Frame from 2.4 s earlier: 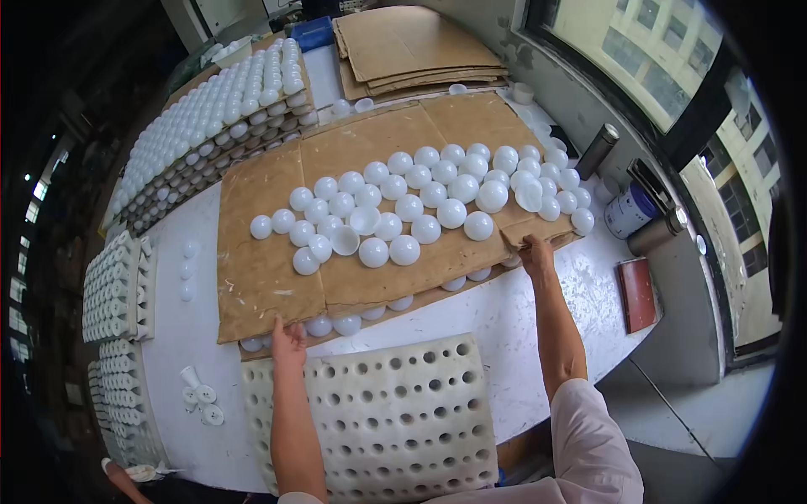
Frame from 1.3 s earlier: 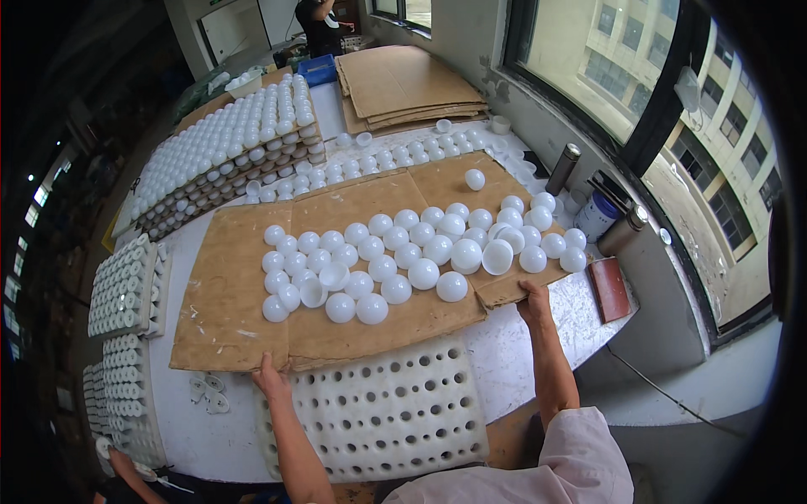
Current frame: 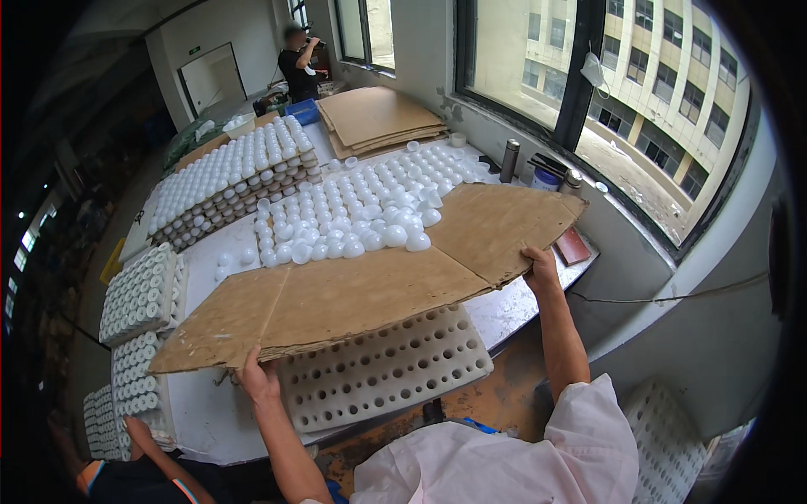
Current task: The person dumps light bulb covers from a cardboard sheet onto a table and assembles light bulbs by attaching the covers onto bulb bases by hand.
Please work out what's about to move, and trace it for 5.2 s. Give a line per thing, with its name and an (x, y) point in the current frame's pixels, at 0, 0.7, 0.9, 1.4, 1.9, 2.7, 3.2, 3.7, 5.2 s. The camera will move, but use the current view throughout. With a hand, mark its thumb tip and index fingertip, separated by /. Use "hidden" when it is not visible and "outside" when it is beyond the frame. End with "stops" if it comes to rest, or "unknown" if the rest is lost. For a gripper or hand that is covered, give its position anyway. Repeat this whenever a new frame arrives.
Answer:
large cardboard sheet: (366, 287) (371, 294) (383, 321) (393, 351) (411, 258) (359, 122) stops
white foam tray with holes: (378, 365) (378, 365) (378, 365) hidden hidden (377, 343) (380, 350) (376, 343) (371, 337)
white dome bulb cover: hidden hidden hidden hidden hidden hidden (404, 231) (411, 270) (339, 352)
white LED bulb base: (251, 372) (251, 372) (251, 372) (251, 372) (251, 372) (251, 372) (251, 372) (251, 372) (308, 373)
left hand: (255, 348)/(245, 335) (215, 342)/(214, 328) (220, 370)/(217, 353) (226, 413)/(217, 395) (206, 310)/(196, 289) (304, 331)/(286, 331) (312, 356)/(297, 371) (302, 357)/(290, 374) (299, 374)/(305, 364)
right hand: (523, 250)/(522, 232) (554, 223)/(549, 210) (572, 244)/(566, 226) (602, 271)/(595, 256) (643, 284)/(637, 271) (430, 181)/(429, 174) (399, 226)/(412, 219) (405, 253)/(398, 256) (322, 361)/(308, 331)

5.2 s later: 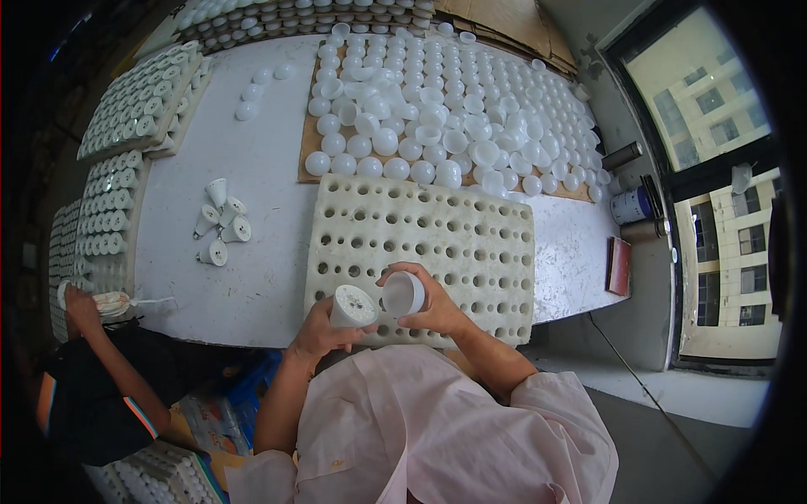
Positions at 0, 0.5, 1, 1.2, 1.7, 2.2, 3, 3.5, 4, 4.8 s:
white dome bulb cover: (402, 294) (390, 310) (374, 332) (373, 332) (379, 330) (361, 192) (327, 165) stops
white LED bulb base: (352, 309) (353, 323) (349, 334) (347, 334) (354, 330) (343, 199) hidden hidden hidden hidden
white dome bulb cover: hidden hidden hidden hidden hidden hidden (365, 113) (389, 214) (396, 266) (368, 316)
white LED bulb base: hidden hidden hidden hidden hidden hidden (240, 236) (256, 249) (351, 289) (342, 330)
left hand: (357, 332)/(365, 312) (360, 351)/(364, 323) (363, 362)/(356, 338) (360, 362)/(356, 340) (372, 350)/(370, 331) (321, 296)/(321, 287) (238, 263)/(227, 240) (269, 260)/(254, 246) (362, 320)/(369, 296) (360, 354)/(348, 334)
right hand: (399, 327)/(391, 267) (384, 347)/(374, 286) (371, 358)/(352, 308) (371, 356)/(350, 308) (369, 350)/(358, 315) (349, 205)/(354, 164) (354, 121)/(349, 90) (373, 216)/(378, 174) (420, 283)/(382, 239) (371, 356)/(342, 300)

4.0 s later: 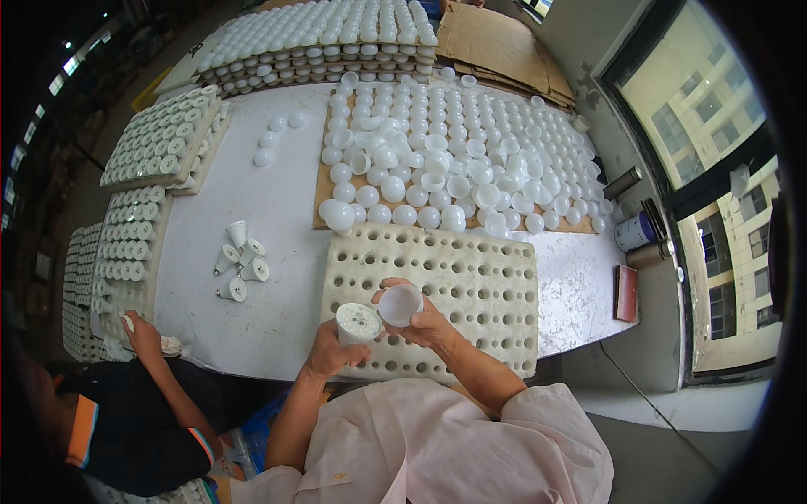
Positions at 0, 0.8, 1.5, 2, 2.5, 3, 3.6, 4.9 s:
white dome bulb cover: (400, 305) (375, 351) (369, 349) (388, 227) (362, 222) stops
white LED bulb base: (357, 324) (350, 359) (342, 350) (371, 232) hidden hidden hidden hidden
white LED bulb base: (256, 270) (256, 270) (256, 270) (256, 270) (256, 270) (256, 270) (256, 270) (303, 349)
left hand: (366, 350)/(373, 330) (364, 380)/(355, 363) (357, 369)/(353, 353) (318, 320)/(317, 318) (329, 323)/(322, 311) (345, 320)/(338, 307) (280, 297)/(272, 284) (291, 356)/(280, 344)
right hand: (414, 319)/(384, 282) (374, 382)/(350, 333) (358, 365)/(345, 340) (374, 238)/(378, 205) (517, 254)/(540, 246) (531, 257)/(537, 257) (538, 215)/(537, 212) (406, 205)/(420, 175)

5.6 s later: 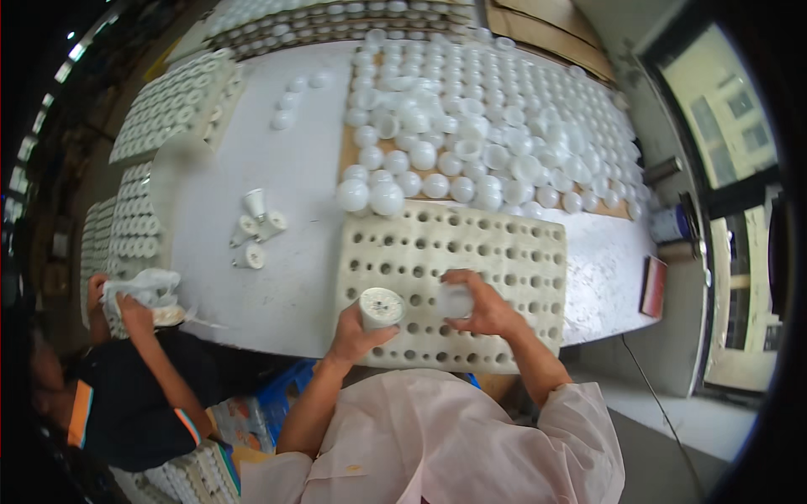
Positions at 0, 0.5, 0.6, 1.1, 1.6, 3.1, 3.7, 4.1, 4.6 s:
white dome bulb cover: (454, 301) (452, 316) (445, 316) (454, 308) (456, 309) (416, 335) (437, 198) stops
white LED bulb base: (380, 310) (407, 317) (407, 312) (406, 311) (412, 319) (395, 333) hidden hidden hidden
white LED bulb base: (252, 256) (252, 256) (252, 256) (252, 256) (252, 256) (252, 256) (252, 256) (270, 247) (296, 283)
left hand: (395, 332)/(393, 305) (429, 339)/(429, 311) (431, 332)/(426, 305) (429, 334)/(426, 313) (432, 344)/(431, 323) (416, 352)/(409, 347) (264, 266)/(253, 246) (272, 257)/(262, 235) (307, 282)/(299, 270)
right hand: (451, 325)/(451, 282) (445, 343)/(453, 298) (439, 343)/(447, 299) (463, 328)/(453, 286) (472, 324)/(453, 287) (409, 354)/(411, 326) (428, 212)/(439, 173) (540, 201)/(551, 196) (567, 196)/(575, 184)

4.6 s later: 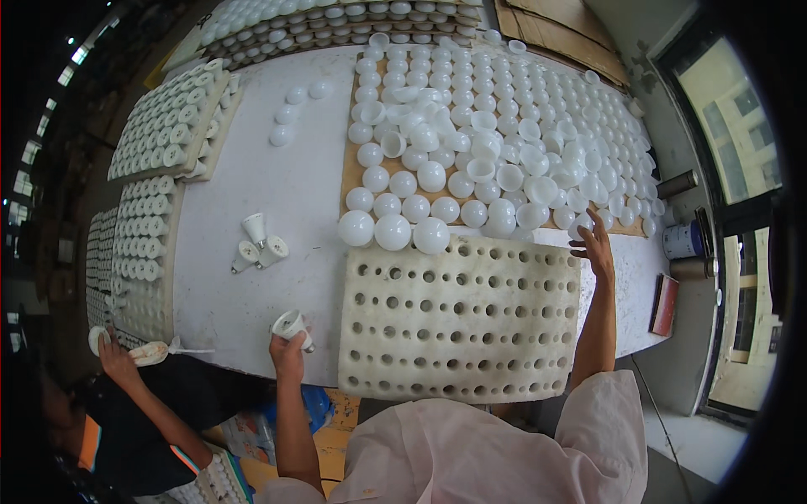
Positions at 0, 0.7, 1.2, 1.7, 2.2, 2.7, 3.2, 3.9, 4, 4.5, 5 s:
white dome bulb cover: (583, 227) (400, 358) (391, 372) (377, 389) (375, 399) (406, 395) (462, 311) (473, 236) stops
white LED bulb base: (290, 328) (349, 390) (349, 398) (350, 404) (350, 410) (383, 404) (446, 330) hidden hidden hidden hidden
white dome bulb cover: hidden hidden hidden hidden hidden hidden hidden (541, 218) (548, 221) (523, 315) (477, 343)
white LED bulb base: hidden hidden hidden hidden hidden hidden (279, 268) (279, 268) (279, 268) (282, 278) (332, 321)
left hand: (301, 333)/(292, 317) (349, 418)/(357, 398) (353, 426)/(359, 404) (361, 429)/(358, 408) (365, 432)/(361, 413) (399, 426)/(393, 407) (413, 347)/(427, 353) (313, 338)/(302, 329) (289, 323)/(277, 311) (282, 294)/(268, 277) (341, 355)/(343, 326)
right hand: (579, 230)/(587, 212) (387, 407)/(378, 353) (382, 417)/(366, 372) (372, 423)/(350, 387) (367, 431)/(344, 402) (397, 419)/(388, 404) (450, 336)/(475, 295) (530, 230)/(552, 206) (533, 234)/(556, 211) (514, 333)/(531, 293) (491, 367)/(474, 315)

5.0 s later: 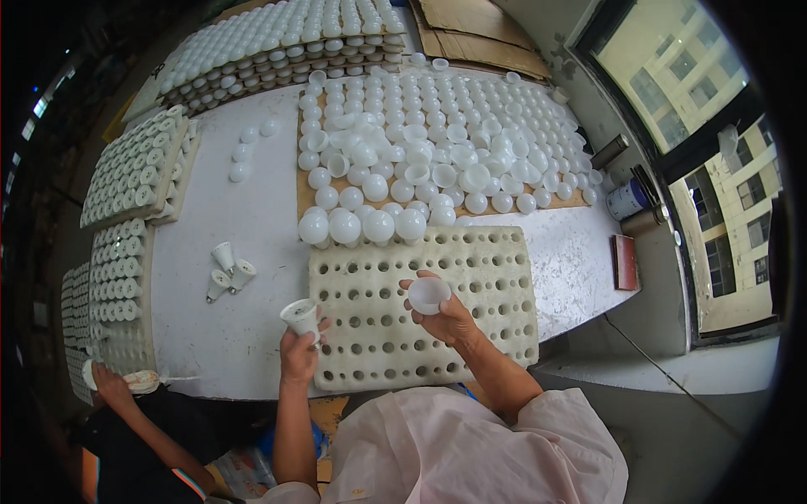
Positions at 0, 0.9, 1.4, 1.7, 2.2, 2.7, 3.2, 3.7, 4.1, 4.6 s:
white dome bulb cover: (429, 295) (403, 346) (394, 375) (411, 377) (461, 251) (443, 218) stops
white LED bulb base: (301, 318) (373, 355) (372, 376) (386, 376) (442, 254) hidden hidden hidden hidden hidden
white dome bulb cover: hidden hidden hidden hidden hidden (476, 190) (477, 190) (481, 232) (442, 295) (425, 326)
white LED bulb base: hidden hidden hidden hidden hidden (284, 273) (262, 255) (270, 258) (365, 317) (388, 349)
left hand: (312, 334)/(310, 312) (390, 377)/(383, 362) (392, 397)/(385, 382) (408, 394)/(397, 372) (387, 335)/(377, 326) (329, 346)/(322, 343) (269, 279)/(251, 270) (275, 267)/(259, 261) (367, 338)/(378, 315) (393, 368)/(398, 345)
right hand: (443, 305)/(419, 270) (408, 379)/(384, 326) (392, 400)/(367, 365) (407, 389)/(395, 370) (457, 256)/(472, 224) (461, 210)/(474, 201) (472, 200)/(481, 185) (495, 251)/(476, 208) (446, 318)/(427, 269) (427, 355)/(406, 307)

